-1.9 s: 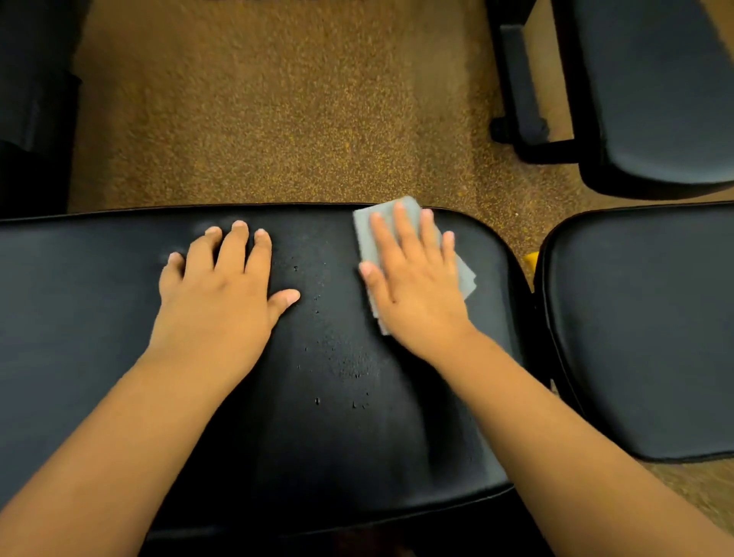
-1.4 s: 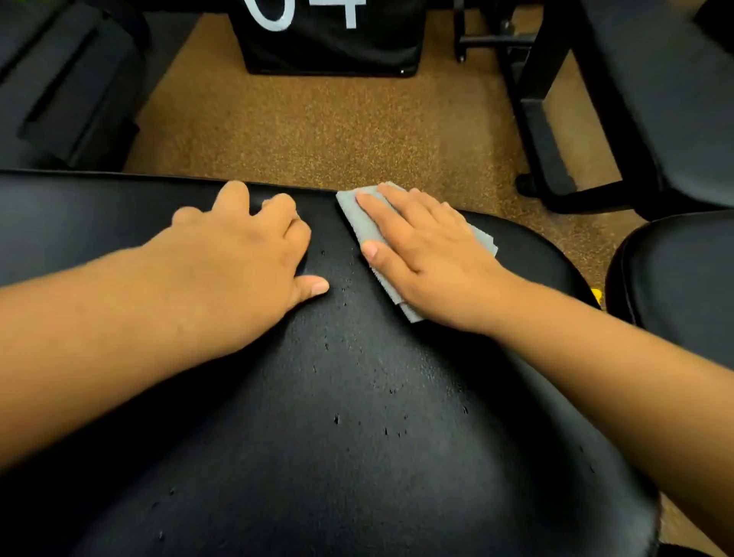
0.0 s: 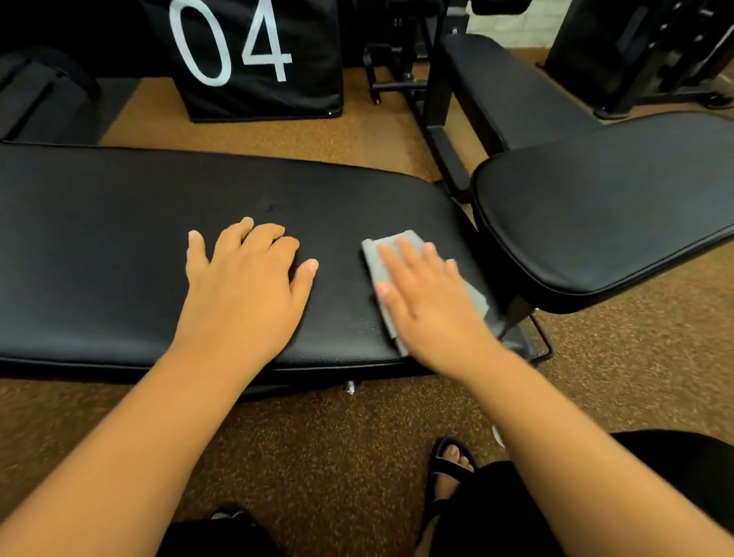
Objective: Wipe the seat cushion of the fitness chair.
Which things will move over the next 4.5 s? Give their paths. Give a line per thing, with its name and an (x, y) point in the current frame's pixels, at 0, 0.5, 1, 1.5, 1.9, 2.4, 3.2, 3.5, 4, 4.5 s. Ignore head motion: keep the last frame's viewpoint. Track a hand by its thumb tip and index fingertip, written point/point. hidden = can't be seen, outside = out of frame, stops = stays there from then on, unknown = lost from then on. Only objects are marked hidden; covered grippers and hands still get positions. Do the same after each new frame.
gray cleaning cloth: (417, 289) (457, 302) (453, 332) (410, 334) (389, 335) (470, 327) (453, 336) (477, 308) (494, 315) (495, 319)
right hand: (386, 282)/(384, 245) (434, 292)/(430, 265) (444, 363)/(439, 309) (392, 376)/(389, 313) (365, 374)/(362, 313) (444, 362)/(453, 310) (426, 336)/(427, 298) (480, 295)/(481, 279) (509, 305)/(491, 292) (503, 310)/(488, 318)

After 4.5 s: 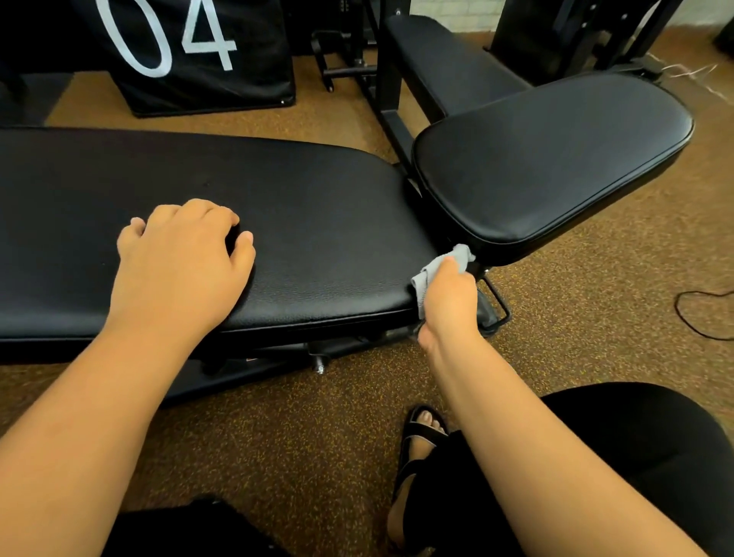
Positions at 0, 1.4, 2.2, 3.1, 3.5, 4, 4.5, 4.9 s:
gray cleaning cloth: (439, 276) (314, 290) (274, 302) (302, 308) (249, 314) stops
left hand: (244, 232)/(229, 221) (206, 205)/(211, 186) (307, 300)/(300, 289) (332, 330)/(326, 282) (289, 330)/(264, 279) stops
right hand: (447, 267)/(432, 275) (294, 293)/(280, 251) (367, 272)/(358, 251) (374, 269)/(359, 248) stops

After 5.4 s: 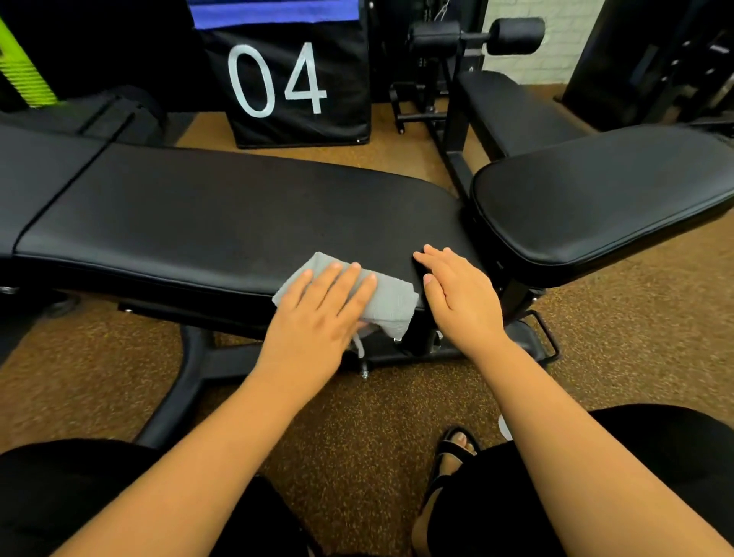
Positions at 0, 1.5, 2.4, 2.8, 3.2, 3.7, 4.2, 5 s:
gray cleaning cloth: (349, 296) (318, 287) (379, 296) (359, 275) (347, 264) (313, 225) (330, 221) (309, 241)
left hand: (359, 317)/(360, 273) (343, 298)/(327, 263) (362, 267)/(368, 239) (233, 271)/(226, 255) (258, 265)/(239, 253) (258, 261)/(241, 255) (253, 247)/(237, 244) (226, 217)/(222, 215)
right hand: (430, 273)/(417, 254) (431, 274)/(419, 254) (426, 245)/(409, 224) (314, 250)/(314, 224) (306, 253)/(337, 241) (285, 226)/(292, 197) (303, 219)/(306, 193) (280, 244)/(281, 208)

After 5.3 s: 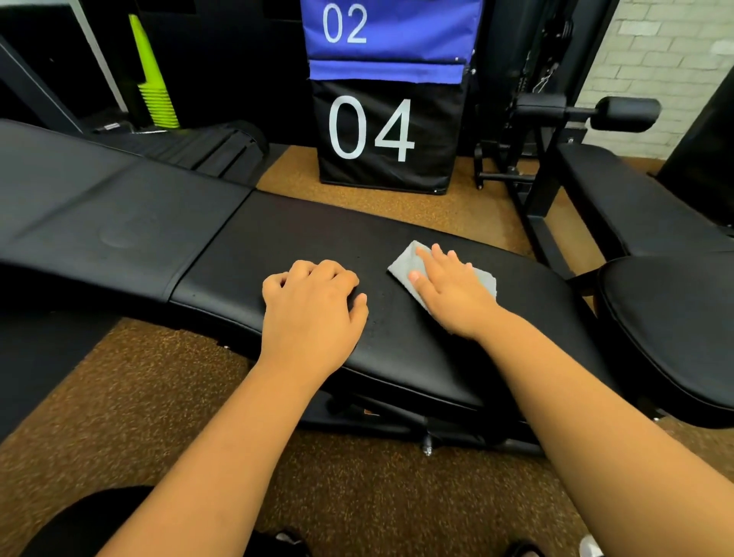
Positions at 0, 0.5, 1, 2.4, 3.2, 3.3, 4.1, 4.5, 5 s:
gray cleaning cloth: (439, 278) (436, 277) (439, 318) (432, 299) (418, 259) (407, 274) (394, 279) (400, 242) (463, 250)
left hand: (358, 289)/(352, 281) (358, 290)/(353, 282) (362, 291)/(355, 283) (396, 268)/(383, 261) (326, 279)/(327, 267) (327, 280)/(329, 271) stops
right hand: (415, 273)/(420, 249) (415, 269)/(417, 245) (463, 315)/(464, 302) (412, 299)/(396, 275) (402, 252)/(396, 230) (389, 273)/(383, 245) (391, 271)/(372, 241) (394, 235)/(386, 217) (456, 240)/(452, 228)

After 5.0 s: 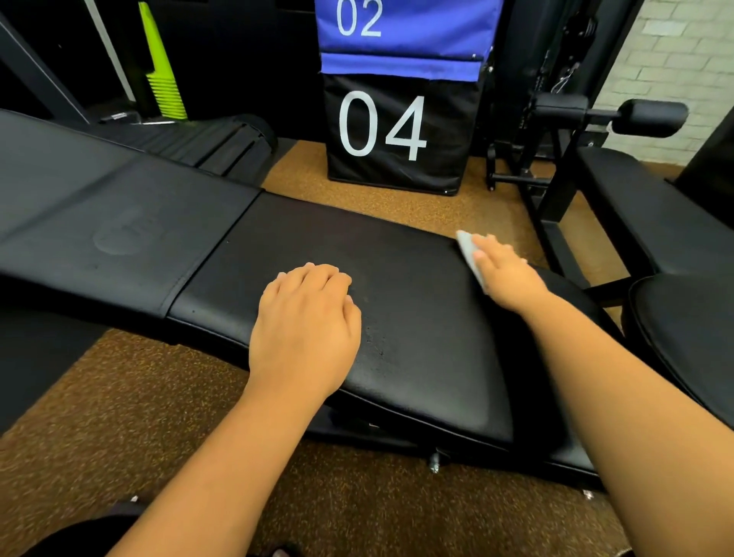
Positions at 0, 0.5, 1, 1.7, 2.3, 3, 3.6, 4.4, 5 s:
gray cleaning cloth: (484, 262) (424, 249) (437, 252) (411, 260) (415, 289) (454, 334) (434, 369) (399, 383) (287, 343)
left hand: (339, 297)/(341, 288) (337, 298)/(339, 285) (339, 298)/(341, 284) (342, 298)/(342, 284) (343, 297)/(341, 284) (345, 297)/(343, 283) (339, 298)/(341, 285) (141, 323)/(150, 291) (140, 326)/(151, 291)
right hand: (478, 252)/(473, 237) (419, 244)/(412, 227) (418, 242)/(412, 232) (392, 259)/(387, 245) (395, 291)/(386, 267) (447, 342)/(432, 304) (422, 390)/(398, 338) (413, 387)/(377, 339) (282, 373)/(260, 319)

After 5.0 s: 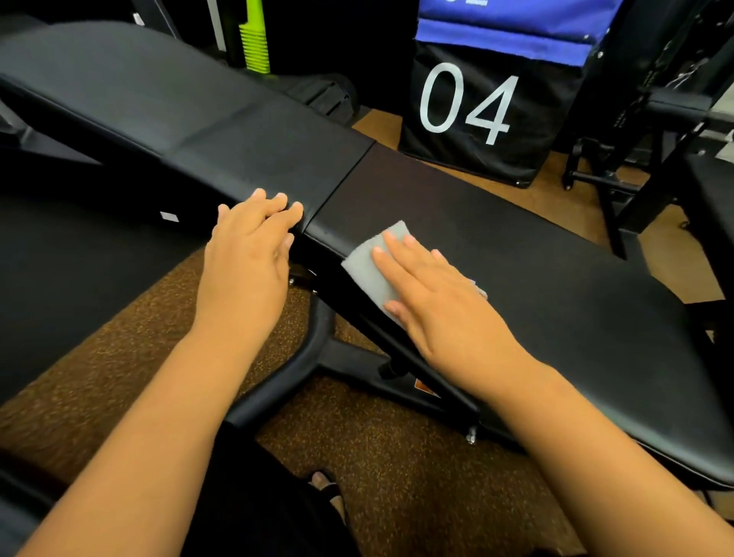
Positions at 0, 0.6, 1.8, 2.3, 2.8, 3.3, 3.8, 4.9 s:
gray cleaning cloth: (401, 276) (364, 260) (398, 280) (446, 322) (373, 286) (366, 279) (447, 344) (549, 400)
left hand: (280, 236)/(291, 209) (279, 240)/(293, 212) (274, 237)/(293, 211) (274, 235)/(293, 210) (276, 234)/(293, 209) (276, 236)/(292, 208) (277, 235)/(294, 210) (391, 294)/(394, 271)
right hand: (393, 301)/(381, 250) (364, 285)/(336, 230) (389, 308)/(377, 245) (458, 362)/(422, 297) (378, 327)/(338, 273) (358, 319)/(324, 267) (437, 372)/(405, 323) (569, 432)/(522, 382)

